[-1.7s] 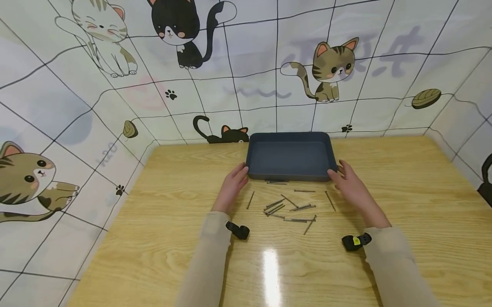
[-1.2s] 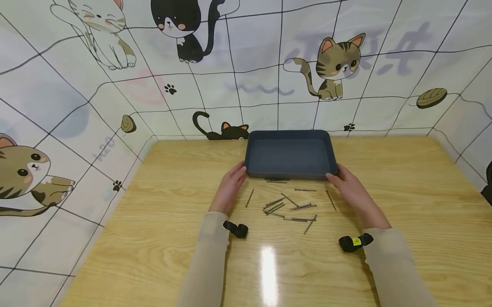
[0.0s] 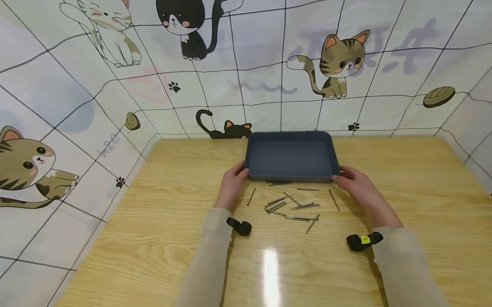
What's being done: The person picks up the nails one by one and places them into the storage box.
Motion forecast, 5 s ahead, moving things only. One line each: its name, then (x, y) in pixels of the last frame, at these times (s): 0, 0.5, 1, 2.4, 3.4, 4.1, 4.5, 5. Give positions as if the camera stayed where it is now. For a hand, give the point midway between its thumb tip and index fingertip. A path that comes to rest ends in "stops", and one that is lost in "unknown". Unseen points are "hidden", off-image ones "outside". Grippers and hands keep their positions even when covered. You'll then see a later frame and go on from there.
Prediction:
thin metal nail: (334, 200) (334, 200) (334, 200) hidden (310, 190) (309, 159) (310, 153) (311, 155)
right hand: (341, 171) (341, 185) (333, 197) (328, 191) (310, 179) (313, 156) stops

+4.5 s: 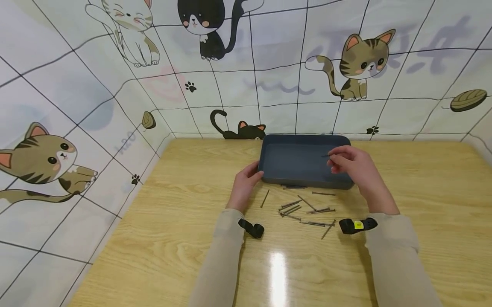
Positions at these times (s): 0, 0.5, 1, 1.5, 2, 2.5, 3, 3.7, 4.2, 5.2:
thin metal nail: (328, 155) (328, 158) (326, 162) (327, 163) (322, 164) (324, 163) (328, 157) (334, 149) stops
right hand: (334, 154) (332, 156) (326, 163) (325, 169) (325, 171) (326, 168) (321, 163) (297, 180) (286, 200) (289, 208)

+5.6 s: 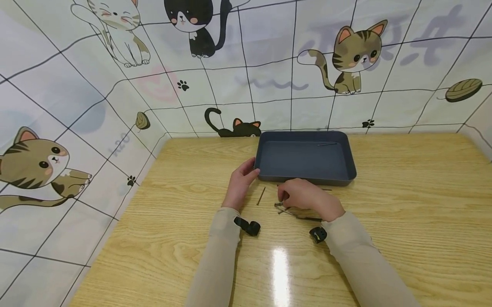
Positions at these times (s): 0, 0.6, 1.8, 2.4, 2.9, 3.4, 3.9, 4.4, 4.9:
thin metal nail: (282, 202) (282, 200) (286, 187) (293, 176) (303, 158) (318, 153) (322, 158) (320, 160) (319, 161)
right hand: (284, 205) (284, 202) (287, 192) (297, 175) (310, 159) (323, 155) (324, 159) (321, 164) (319, 168)

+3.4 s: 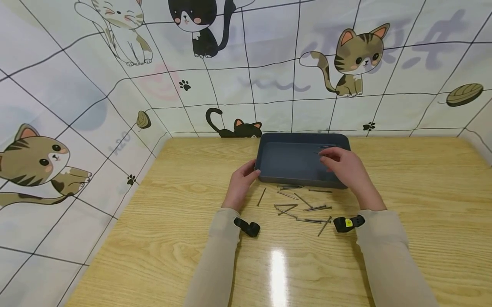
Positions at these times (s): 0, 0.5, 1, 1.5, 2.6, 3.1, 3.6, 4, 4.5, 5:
thin metal nail: (320, 154) (323, 159) (321, 162) (320, 162) (318, 162) (319, 163) hidden hidden hidden (320, 165)
right hand: (324, 156) (325, 161) (322, 166) (320, 170) (319, 172) (319, 172) (319, 165) (310, 164) (291, 173) (277, 192)

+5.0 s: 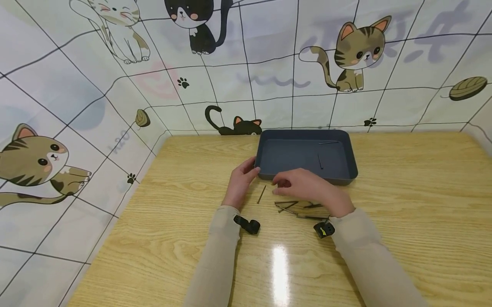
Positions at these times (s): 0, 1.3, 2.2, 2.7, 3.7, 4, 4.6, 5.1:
thin metal nail: (286, 202) (283, 204) (286, 198) (287, 191) (295, 181) (302, 176) (311, 169) (316, 169)
right hand: (276, 190) (286, 208) (285, 201) (287, 194) (297, 181) (303, 174) (312, 164) (317, 164)

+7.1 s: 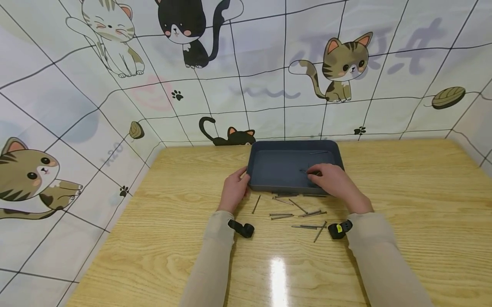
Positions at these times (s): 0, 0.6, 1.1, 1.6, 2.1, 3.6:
right hand: (311, 175) (310, 181) (311, 180) (309, 173) (299, 172) (276, 207)

